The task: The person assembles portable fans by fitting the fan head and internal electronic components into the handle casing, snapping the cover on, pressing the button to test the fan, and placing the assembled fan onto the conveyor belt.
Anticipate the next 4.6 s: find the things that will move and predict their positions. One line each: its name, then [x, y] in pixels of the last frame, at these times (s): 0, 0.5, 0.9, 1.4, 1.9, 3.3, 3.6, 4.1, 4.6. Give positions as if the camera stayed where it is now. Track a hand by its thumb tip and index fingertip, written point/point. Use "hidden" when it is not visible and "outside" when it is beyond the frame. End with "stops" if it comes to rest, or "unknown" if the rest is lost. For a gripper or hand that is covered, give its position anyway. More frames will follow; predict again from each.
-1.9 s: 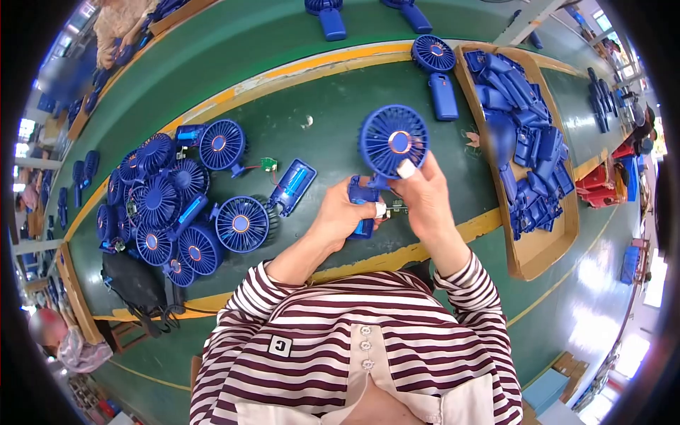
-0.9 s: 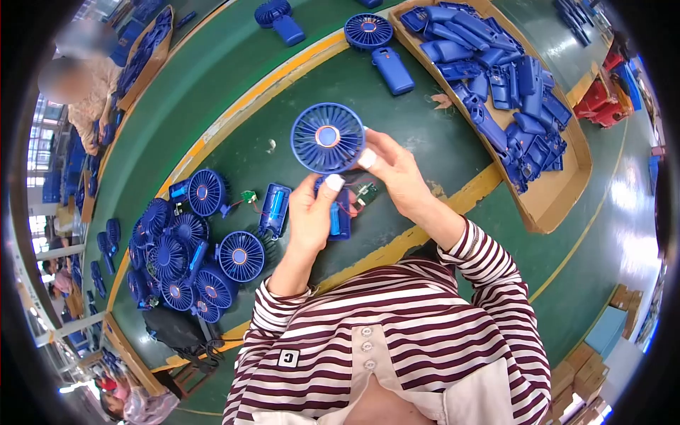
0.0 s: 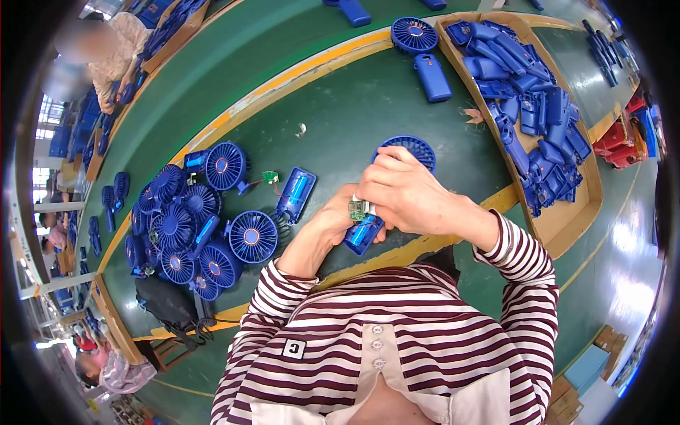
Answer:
blue handheld fan: [405, 152] [410, 164] [405, 165] [354, 151] [351, 146] [355, 167] stops
small green circuit board: [358, 209] [345, 212] [344, 211] [358, 204] [360, 199] [366, 198] [364, 196] [361, 198] hidden
left hand: [381, 194]/[385, 206] [378, 202]/[387, 207] [374, 196]/[385, 203] [350, 164]/[365, 164] [350, 166]/[366, 159] [346, 178]/[363, 181] [345, 177]/[362, 182] [346, 183]/[361, 186] [361, 192]/[368, 189]
right hand: [381, 210]/[365, 196] [372, 222]/[366, 206] [370, 233]/[363, 205] [376, 207]/[378, 203] [376, 204]/[377, 200] [384, 192]/[374, 183] [383, 194]/[373, 185] [380, 199]/[373, 192] [378, 204]/[374, 195]

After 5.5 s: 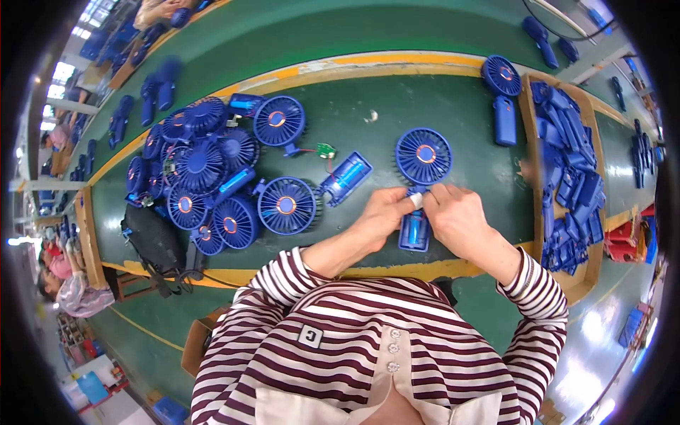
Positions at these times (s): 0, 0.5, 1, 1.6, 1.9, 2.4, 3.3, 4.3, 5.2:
blue plastic handle cover: hidden hidden hidden hidden hidden hidden [437, 188] [439, 221] [421, 212]
left hand: [420, 195]/[425, 201] [419, 198]/[424, 201] [425, 192]/[429, 198] [424, 183]/[428, 181] [425, 190]/[424, 188] [420, 190]/[427, 190] [422, 192]/[426, 191] [418, 178]/[428, 188] [417, 176]/[427, 189]
right hand: [434, 214]/[436, 208] [433, 207]/[436, 207] [440, 209]/[440, 206] [446, 202]/[454, 180] [441, 204]/[453, 180] [597, 200]/[597, 201] [451, 206]/[458, 170] [431, 240]/[457, 209] [415, 233]/[438, 204]

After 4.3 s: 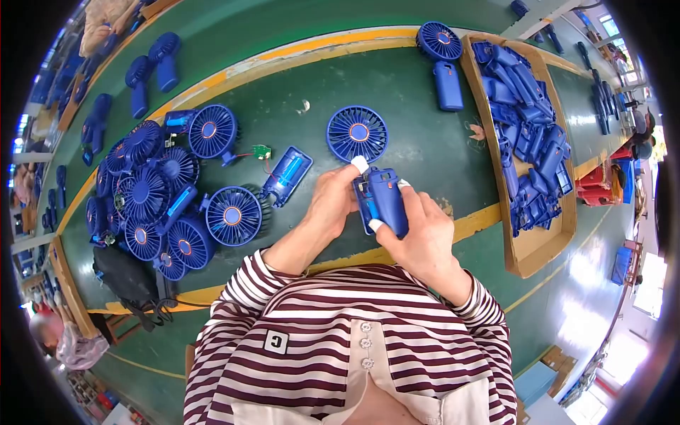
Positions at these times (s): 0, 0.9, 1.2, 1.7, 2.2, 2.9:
blue handheld fan: [360, 154] [362, 152] [362, 154] [358, 149] [362, 149] [343, 102]
blue plastic handle cover: [389, 202] [368, 196] [368, 200] [377, 195] [384, 193] [373, 134]
left hand: [359, 161]/[373, 170] [358, 160]/[372, 171] [369, 167]/[377, 174] [371, 166]/[380, 164] [382, 177]/[385, 158] [345, 139]/[355, 132]
right hand: [384, 224]/[405, 186] [366, 219]/[385, 185] [366, 222]/[385, 185] [369, 198]/[368, 190] [372, 198]/[373, 184] [372, 147]/[366, 126]

